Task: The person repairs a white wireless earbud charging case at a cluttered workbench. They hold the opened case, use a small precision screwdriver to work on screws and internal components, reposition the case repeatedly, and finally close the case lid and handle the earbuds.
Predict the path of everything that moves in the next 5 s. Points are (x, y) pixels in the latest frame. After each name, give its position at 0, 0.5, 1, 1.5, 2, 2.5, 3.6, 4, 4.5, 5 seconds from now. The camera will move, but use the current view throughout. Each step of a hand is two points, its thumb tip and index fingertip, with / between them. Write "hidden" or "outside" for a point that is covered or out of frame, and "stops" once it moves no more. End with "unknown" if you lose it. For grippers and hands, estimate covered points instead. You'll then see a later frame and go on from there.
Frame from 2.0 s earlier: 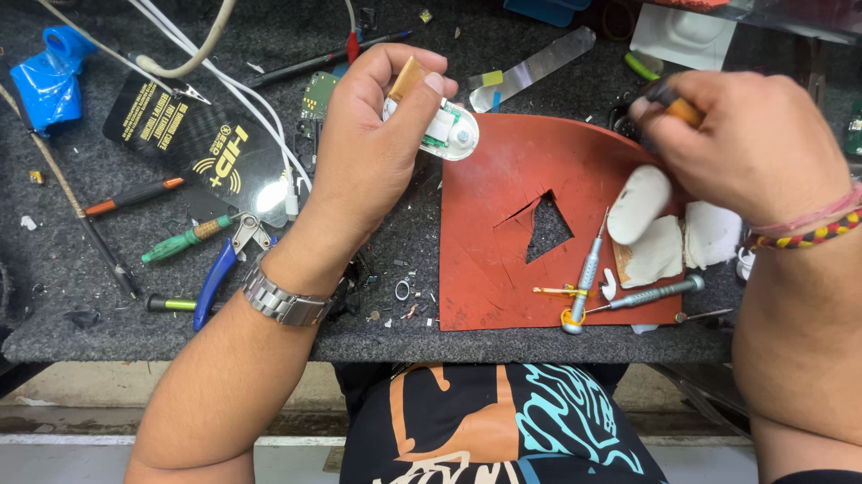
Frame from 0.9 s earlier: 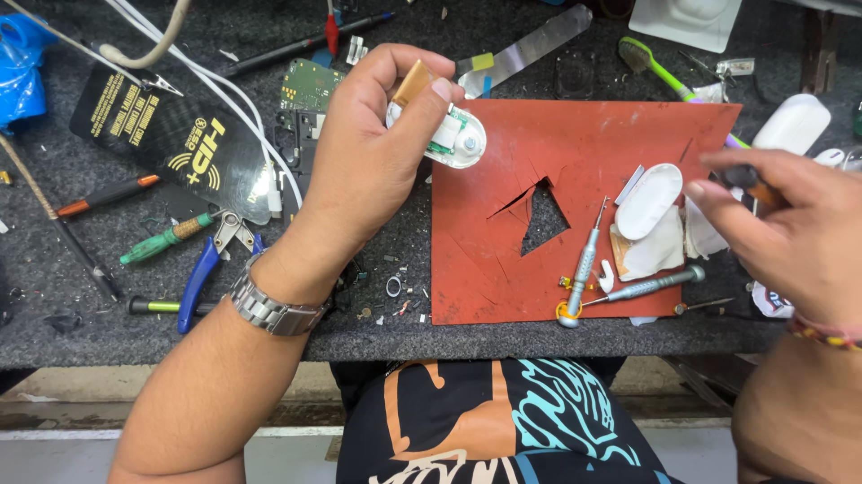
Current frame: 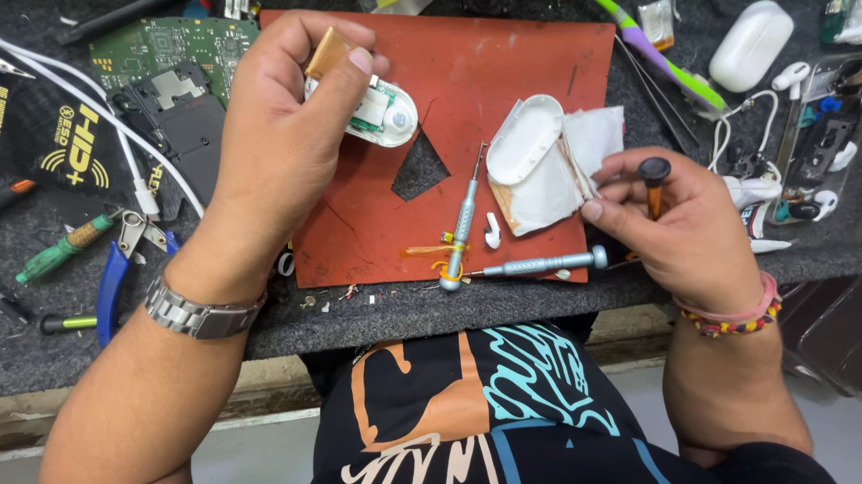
opened white earbud charging case: (368, 109) (373, 109) (381, 112) (386, 113) (379, 113) (381, 114) (388, 115) (394, 111) (397, 113) (395, 122)
gold precision screwdriver with black cap: (655, 198) (659, 160) (574, 230) (591, 202) (586, 196) (568, 194) (612, 191) (646, 161) (557, 85) (631, 73)
white oval case shell: (525, 138) (525, 138) (525, 138) (525, 138) (525, 138) (525, 138) (525, 138) (525, 138) (517, 121) (577, 122)
folded white tissue pad: (593, 145) (603, 106) (568, 163) (577, 148) (582, 139) (583, 132) (602, 133) (603, 139) (610, 153) (617, 169)
white paper piece with tan edge: (539, 195) (539, 195) (507, 184) (517, 176) (529, 170) stops
white earbud: (492, 230) (492, 230) (492, 230) (516, 187) (517, 179) (518, 178) (558, 190) (543, 173) stops
silver-blue precision screwdriver: (541, 265) (563, 255) stops
left hand: (363, 57)/(366, 44) (371, 58)/(375, 44) (382, 65)/(385, 52) (396, 68)/(394, 56) (379, 63)/(382, 50) (379, 73)/(382, 59) (401, 72)/(398, 56) (406, 70)/(405, 53) (409, 72)/(407, 58) (407, 81)/(406, 66)
right hand: (596, 207)/(598, 175) (590, 167)/(620, 132) (528, 248)/(535, 199) (546, 201)/(546, 178) (543, 190)/(544, 171) (552, 198)/(541, 164) (590, 181)/(590, 184) (612, 141)/(617, 134) (551, 90)/(538, 68) (596, 91)/(616, 71)

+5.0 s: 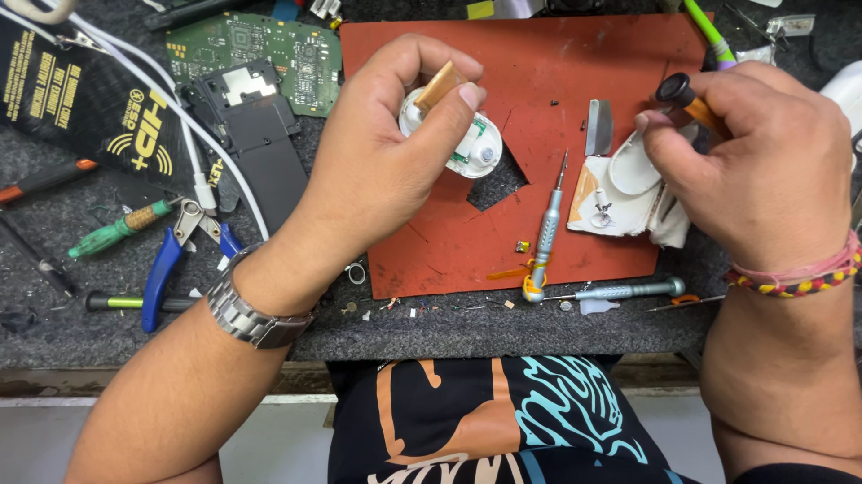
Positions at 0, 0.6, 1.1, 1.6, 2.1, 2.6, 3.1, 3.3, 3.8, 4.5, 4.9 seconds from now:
opened white earbud charging case: (454, 134) (446, 138) (449, 137) (472, 148) (482, 152) (490, 157) (476, 146) (462, 140) (441, 127) (442, 93) (443, 97)
gold precision screwdriver with black cap: (700, 110) (615, 182) (601, 177) (616, 178) (621, 165) (641, 162) hidden hidden hidden (738, 162) (689, 194)
left hand: (474, 95)/(473, 79) (462, 100)/(462, 83) (468, 97)/(465, 87) (462, 84)/(487, 80) (471, 164)/(491, 85) (478, 175)/(502, 77) (442, 90)/(482, 99) (475, 132)/(478, 90) (454, 123)/(446, 69) (443, 79)/(445, 29) (447, 81)/(453, 47)
right hand: (660, 123)/(684, 106) (589, 187)/(593, 164) (581, 188)/(576, 151) (581, 178)/(581, 148) (566, 170)/(582, 147) (592, 169)/(603, 152) (828, 63)/(794, 87) (839, 68)/(813, 84) (802, 103)/(801, 101) (799, 127)/(700, 150) (653, 210)/(662, 182)

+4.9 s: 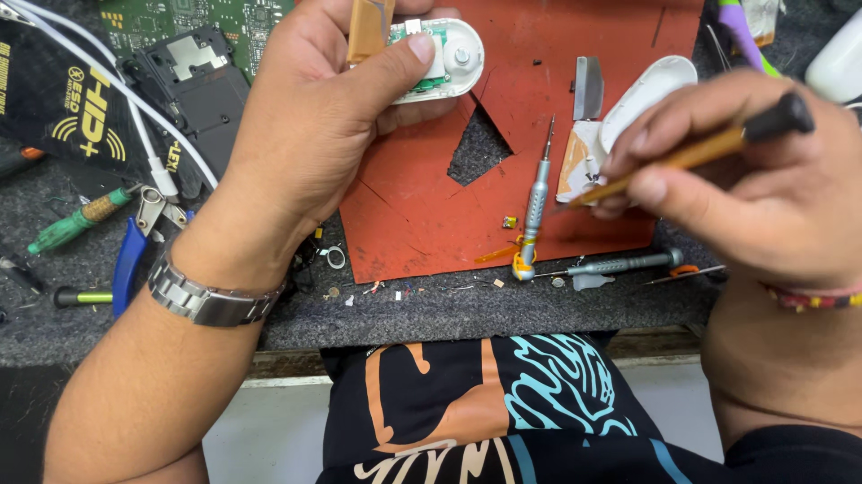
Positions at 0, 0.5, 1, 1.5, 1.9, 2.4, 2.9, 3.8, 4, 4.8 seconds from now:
opened white earbud charging case: (420, 62) (427, 59) (429, 54) (448, 50) (454, 51) (457, 52) (458, 52) (455, 62) stops
gold precision screwdriver with black cap: (687, 156) (740, 241) (663, 289) (535, 305) (495, 289) (508, 275) (513, 268) (443, 317) (439, 300) (449, 287)
left hand: (423, 44)/(428, 5) (432, 38)/(449, 15) (433, 33)/(449, 11) (452, 33)/(467, 21) (462, 32)/(477, 18) (467, 35)/(481, 21) (468, 34)/(478, 23) (478, 41)/(481, 7) (476, 45)/(480, 9) (470, 51)/(474, 13)
right hand: (649, 176)/(659, 145) (713, 233)/(745, 218) (633, 279)/(660, 263) (510, 314)/(525, 292) (475, 304)/(486, 280) (490, 290)/(499, 272) (497, 285)/(506, 263) (427, 339)/(434, 295) (425, 335)/(440, 293) (448, 312)/(463, 295)

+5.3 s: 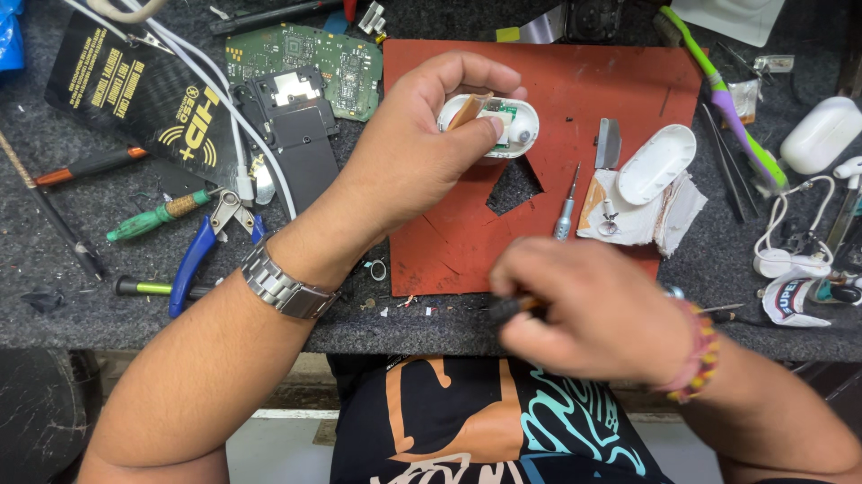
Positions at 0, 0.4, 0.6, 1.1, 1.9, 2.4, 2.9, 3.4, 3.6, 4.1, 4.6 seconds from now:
opened white earbud charging case: (488, 125) (498, 144) (509, 168) (526, 191) (528, 184) (521, 181) stops
gold precision screwdriver with black cap: (525, 304) (655, 176) (669, 175) (624, 194) (625, 195) (706, 171) (671, 170) (671, 174) (671, 176) (657, 193) (661, 193)
left hand: (503, 122)/(516, 87) (507, 146)/(524, 110) (519, 173)/(538, 135) (543, 197)/(553, 140) (556, 193)/(557, 127) (530, 188)/(546, 143) stops
right hand: (514, 323)/(518, 297) (602, 181)/(610, 189) (609, 175)/(611, 179) (562, 179)/(569, 175) (566, 176)/(571, 166) (786, 149)/(714, 144) (655, 169)/(663, 160) (647, 172)/(661, 162) (643, 177)/(655, 166) (613, 194)/(636, 174) (617, 195)/(644, 176)

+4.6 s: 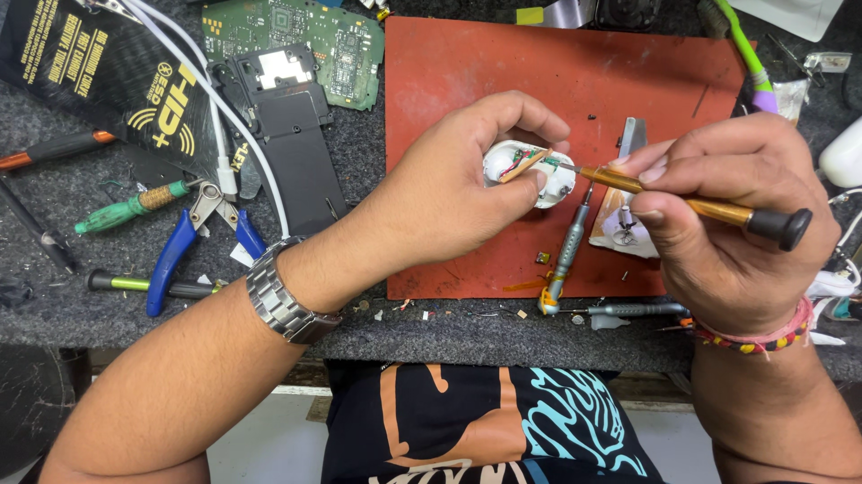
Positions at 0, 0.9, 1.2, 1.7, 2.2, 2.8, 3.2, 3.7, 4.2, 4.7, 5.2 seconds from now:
gold precision screwdriver with black cap: (687, 199) (690, 203) (687, 202) (678, 201) (660, 181) (639, 170) (632, 166) (609, 165) (642, 157) (635, 164) (655, 160)
left hand: (544, 181)/(559, 138) (542, 182)/(559, 139) (542, 182)/(558, 139) (548, 182)/(560, 141) (558, 174)/(564, 133) (557, 172)/(568, 129) (551, 169)/(563, 130) (542, 176)/(557, 127) (540, 168)/(553, 118) stops
right hand: (638, 199)/(669, 179) (642, 200)/(672, 175) (636, 201)/(668, 178) (625, 195)/(662, 177) (640, 198)/(683, 188) (606, 192)/(650, 172) (610, 195)/(653, 175) (604, 192)/(639, 166) (609, 172)/(670, 144) (598, 179)/(670, 165) (609, 172)/(688, 137)

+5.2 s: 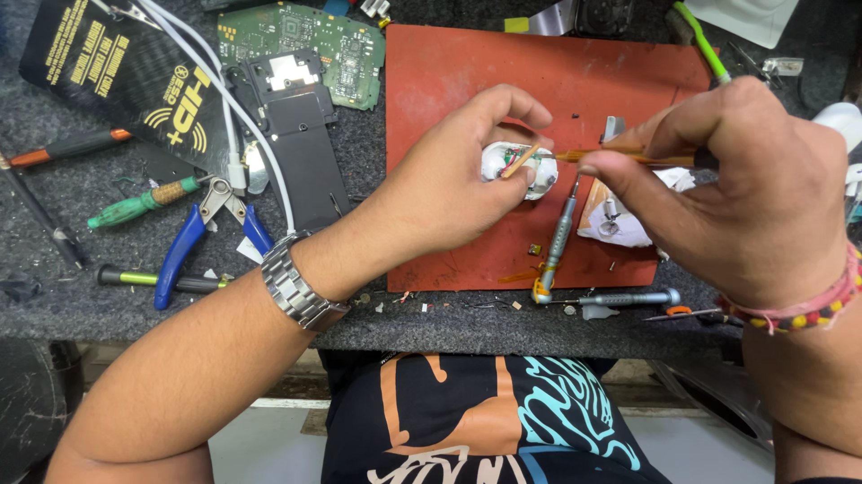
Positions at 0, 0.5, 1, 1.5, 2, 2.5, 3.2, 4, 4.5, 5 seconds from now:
opened white earbud charging case: (520, 171) (525, 147) (513, 107) (508, 111) (504, 110) (502, 112) (503, 112) (506, 115) (514, 140) (529, 165)
gold precision screwdriver with black cap: (633, 159) (714, 211) (650, 222) (603, 229) (567, 236) (585, 224) (605, 219) (590, 254) (580, 279) (642, 192)
left hand: (531, 176)/(542, 122) (541, 151)/(551, 98) (523, 110)/(529, 59) (522, 111)/(527, 64) (518, 107)/(526, 63) (519, 112)/(522, 68) (516, 112)/(523, 69) (531, 119)/(530, 63) (510, 135)/(534, 74) (529, 202)/(558, 101)
right hand: (592, 171)/(661, 136) (686, 180)/(742, 138) (509, 320)/(479, 298) (501, 312)/(486, 293) (556, 245)/(532, 214) (563, 235)/(547, 214) (577, 230)/(569, 208) (500, 325)/(480, 307) (533, 281)/(536, 265) (569, 173)/(586, 155)

